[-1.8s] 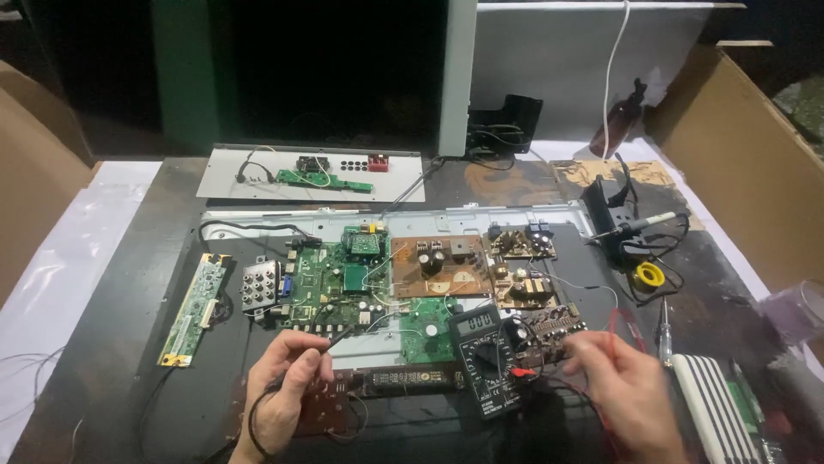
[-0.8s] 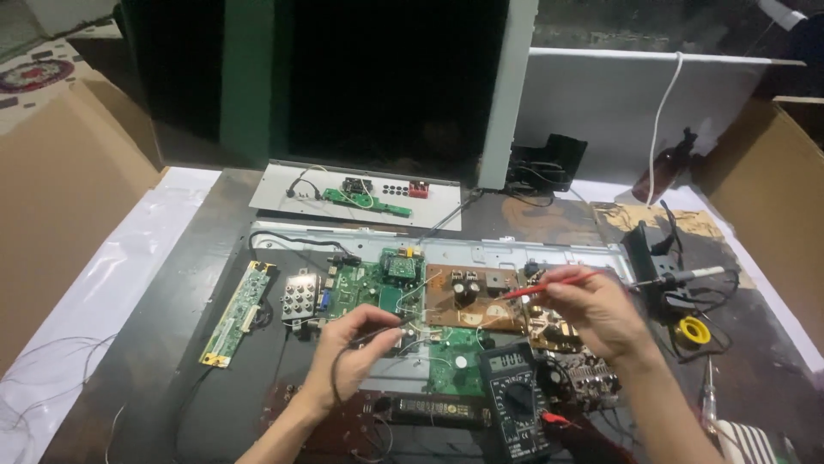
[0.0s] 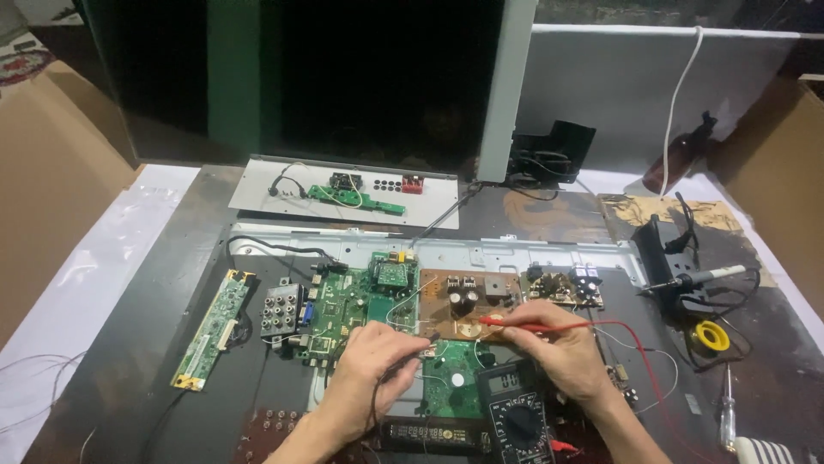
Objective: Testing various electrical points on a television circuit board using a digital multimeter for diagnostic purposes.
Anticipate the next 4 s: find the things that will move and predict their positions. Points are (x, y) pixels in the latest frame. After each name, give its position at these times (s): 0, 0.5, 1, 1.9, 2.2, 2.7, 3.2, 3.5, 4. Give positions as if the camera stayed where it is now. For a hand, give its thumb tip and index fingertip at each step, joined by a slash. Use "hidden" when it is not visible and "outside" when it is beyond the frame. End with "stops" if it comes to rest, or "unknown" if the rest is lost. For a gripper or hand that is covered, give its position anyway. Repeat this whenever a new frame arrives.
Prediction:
black multimeter probe: (408, 356) (412, 353) (425, 347) (424, 341) (424, 337) (428, 333) stops
left hand: (417, 364)/(429, 345) (420, 363)/(427, 339) (431, 363)/(438, 345) (428, 361)/(434, 335) stops

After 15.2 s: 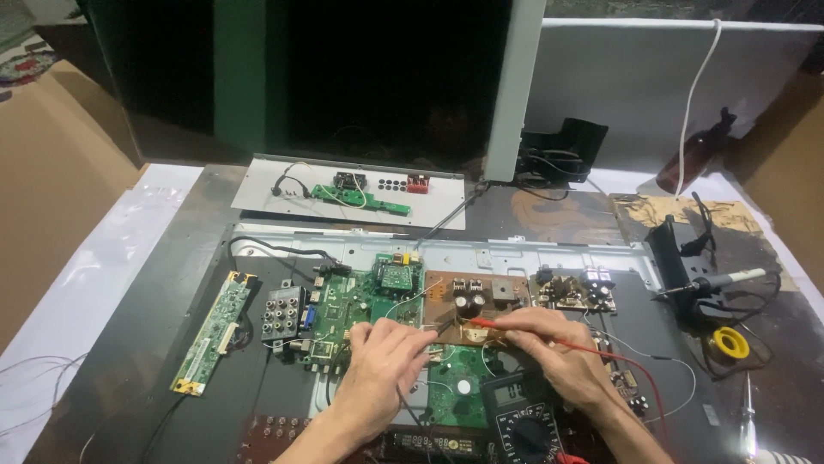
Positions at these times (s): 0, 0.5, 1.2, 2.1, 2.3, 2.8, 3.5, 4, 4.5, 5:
red multimeter probe: (506, 330) (507, 330) (513, 324) (527, 333) stops
black multimeter probe: (434, 333) (434, 334) (433, 332) (424, 340) (424, 339) (423, 339) (416, 345) stops
left hand: (430, 360)/(436, 334) (430, 360)/(435, 335) (430, 361)/(434, 333) (424, 354)/(431, 339) (424, 356)/(431, 339) (424, 355)/(429, 339) (420, 352)/(421, 347) (415, 345)/(416, 343) stops
right hand: (508, 334)/(494, 323) (510, 333)/(493, 324) (514, 329)/(500, 318) (515, 338)/(507, 323) (523, 335)/(520, 332) (517, 336)/(511, 328) (522, 334)/(516, 331) stops

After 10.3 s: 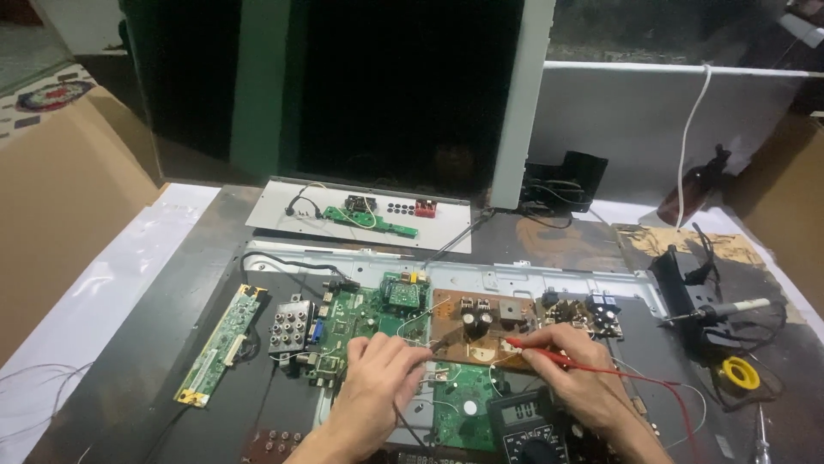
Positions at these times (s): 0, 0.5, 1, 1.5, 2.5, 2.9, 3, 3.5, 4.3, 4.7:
left hand: (427, 371)/(430, 356) (425, 371)/(428, 358) (417, 366)/(425, 364) (417, 366)/(424, 365) (419, 368)/(425, 364) (420, 368)/(424, 365) (421, 369)/(425, 365) (416, 367)/(425, 365) (411, 365)/(421, 366) (430, 377)/(432, 375)

